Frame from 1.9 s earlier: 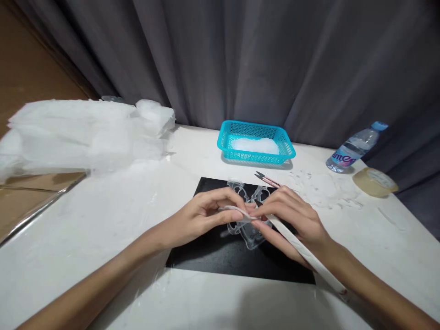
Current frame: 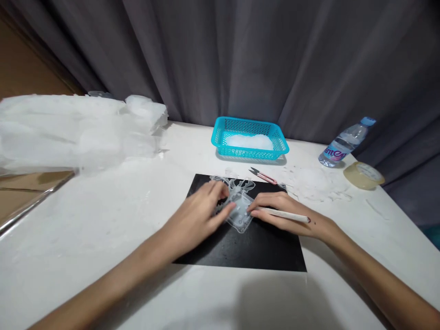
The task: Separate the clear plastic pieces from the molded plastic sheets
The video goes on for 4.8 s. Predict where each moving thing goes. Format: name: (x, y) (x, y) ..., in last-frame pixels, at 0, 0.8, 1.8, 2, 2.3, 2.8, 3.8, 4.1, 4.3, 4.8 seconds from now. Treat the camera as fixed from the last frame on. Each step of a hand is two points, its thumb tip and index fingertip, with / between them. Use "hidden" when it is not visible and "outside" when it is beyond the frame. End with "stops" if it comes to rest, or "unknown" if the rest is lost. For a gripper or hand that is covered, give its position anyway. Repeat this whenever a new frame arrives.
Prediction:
white craft knife: (280, 214) (273, 226) (262, 238) (262, 240) (260, 244) (270, 256) (264, 257) (276, 262) (269, 259) (256, 253)
clear plastic piece: (240, 213) (230, 215) (231, 216) (232, 214) (233, 214) (234, 215) (234, 215) (235, 216) (234, 216) (231, 211)
left hand: (231, 203)/(227, 197) (223, 217)/(236, 201) (221, 227)/(235, 223) (221, 228)/(233, 223) (221, 229)/(234, 222) (221, 229)/(235, 221) (223, 229)/(238, 216) (224, 229)/(236, 220) (223, 229)/(235, 219) (225, 218)/(216, 212)
right hand: (255, 214)/(249, 218) (244, 233)/(242, 232) (235, 237)/(232, 235) (236, 237)/(231, 235) (234, 237)/(229, 235) (242, 238)/(238, 244) (237, 237)/(233, 238) (245, 236)/(244, 243) (241, 236)/(241, 238) (236, 230)/(230, 220)

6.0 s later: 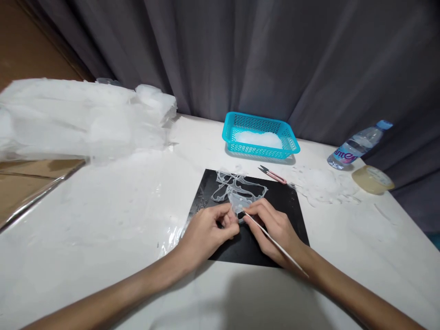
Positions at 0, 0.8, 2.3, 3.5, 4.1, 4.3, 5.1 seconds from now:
white craft knife: (275, 244) (299, 197) (279, 233) (275, 257) (273, 246) (273, 249) (274, 230)
clear plastic piece: (239, 204) (250, 193) (237, 217) (232, 205) (231, 202) (235, 201) (238, 216)
stringy plastic trim scrap: (237, 186) (235, 185) (234, 184) (243, 193) (244, 193) (244, 190) (242, 187)
left hand: (232, 226)/(229, 230) (231, 212)/(223, 224) (245, 207)/(243, 211) (232, 201)/(228, 202) (230, 200)/(229, 205) (233, 207)/(236, 209) (243, 209)/(245, 210)
right hand: (249, 219)/(245, 217) (270, 180)/(270, 189) (256, 206)/(256, 205) (255, 221)/(253, 230) (255, 217)/(251, 219) (251, 221)/(253, 220) (259, 205)/(256, 191)

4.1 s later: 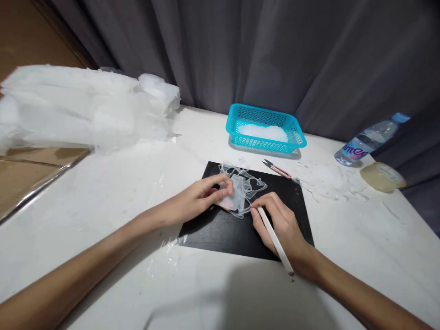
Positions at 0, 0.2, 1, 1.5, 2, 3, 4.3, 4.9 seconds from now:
white craft knife: (274, 239) (274, 241) (276, 223) (288, 223) (293, 220) (288, 222) (288, 231) (289, 221)
clear plastic piece: (232, 194) (236, 194) (239, 208) (236, 211) (234, 214) (231, 221) stops
left hand: (232, 192)/(231, 197) (235, 199)/(237, 202) (245, 201)/(246, 202) (248, 201)/(245, 202) (249, 203)/(243, 208) (247, 209)/(242, 214) (248, 212)/(241, 220) (248, 209)/(245, 216)
right hand: (257, 210)/(253, 211) (252, 213)/(254, 213) (261, 198)/(259, 183) (255, 203)/(255, 194) (251, 207)/(252, 211) (252, 212)/(250, 219) (255, 217)/(257, 221) (256, 207)/(254, 208)

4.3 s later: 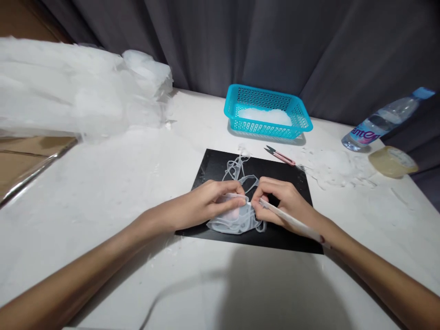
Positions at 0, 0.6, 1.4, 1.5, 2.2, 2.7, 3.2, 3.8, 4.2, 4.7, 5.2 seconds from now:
white craft knife: (290, 220) (292, 210) (287, 259) (287, 260) (293, 238) (293, 240) (317, 196) (300, 211) (298, 213) (302, 220) (297, 220)
clear plastic piece: (231, 214) (230, 211) (234, 186) (232, 189) (231, 198) (233, 197) (233, 200) (230, 206) (227, 211) (228, 209) (223, 208)
stringy plastic trim scrap: (241, 181) (241, 179) (248, 175) (246, 173) (240, 170) (240, 166) (250, 171) (246, 171) (244, 175) (246, 176) (247, 180)
left hand: (247, 202)/(240, 209) (248, 198)/(244, 206) (242, 198)/(234, 174) (242, 196)/(232, 174) (252, 197)/(245, 197) (254, 199)/(243, 194) (258, 213)/(244, 204) (250, 200)/(242, 203) (248, 198)/(241, 206) (248, 210)/(243, 209) (245, 211)/(226, 212)
right hand: (255, 206)/(258, 210) (256, 196)/(254, 197) (252, 211)/(249, 216) (255, 210)/(250, 216) (263, 203)/(253, 199) (262, 201)/(256, 202) (280, 166)/(280, 172) (262, 191)/(262, 187) (250, 207)/(253, 211) (254, 208)/(258, 215) (261, 197)/(261, 204)

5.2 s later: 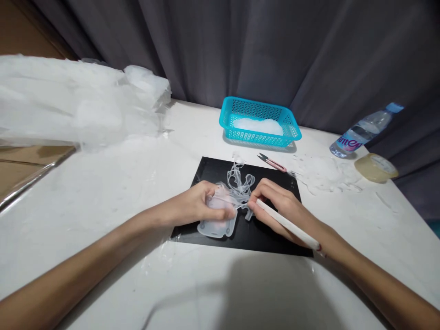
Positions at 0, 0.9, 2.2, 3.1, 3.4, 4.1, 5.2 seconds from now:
white craft knife: (287, 224) (263, 215) (281, 223) (275, 241) (279, 238) (275, 253) (300, 183)
clear plastic piece: (218, 214) (227, 218) (224, 218) (241, 219) (239, 214) (241, 216) hidden
stringy plastic trim scrap: (240, 187) (241, 184) (260, 177) stops
left hand: (239, 216)/(221, 218) (243, 218)/(236, 212) (240, 222)/(227, 227) (243, 212)/(239, 211) (241, 211)/(239, 207) (239, 211)/(248, 215) (232, 194)/(234, 190)
right hand: (254, 203)/(254, 209) (252, 212)/(250, 218) (262, 200)/(262, 197) (260, 213)/(260, 218) (260, 213)/(259, 199) (261, 218)/(256, 216) (289, 177)/(291, 165)

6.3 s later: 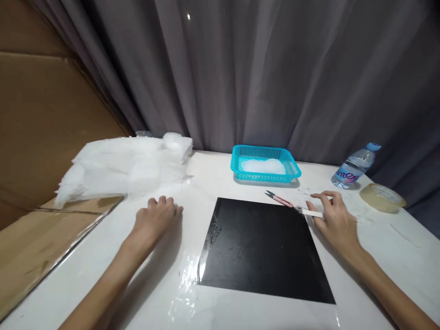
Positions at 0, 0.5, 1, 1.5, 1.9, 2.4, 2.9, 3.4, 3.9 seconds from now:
white craft knife: (311, 213) (299, 223) (288, 245) (293, 242) (325, 227) (304, 229) (308, 232) (304, 238) (304, 248)
stringy plastic trim scrap: (337, 206) (324, 213) stops
molded clear plastic sheet: (155, 195) (170, 217) (243, 261) (254, 257) (254, 261) (257, 258) stops
left hand: (180, 206)/(170, 212) (189, 210)/(185, 223) (274, 256)/(269, 270) (269, 299)/(276, 254) (277, 325)/(294, 279) (271, 234)/(268, 215) (274, 237)/(270, 214) stops
right hand: (312, 202)/(314, 196) (298, 212)/(299, 211) (274, 235)/(275, 233) (279, 251)/(283, 241) (316, 209)/(296, 221) (278, 226)/(280, 226) (280, 230)/(280, 231) (278, 232)/(276, 233) (281, 234)/(277, 239)

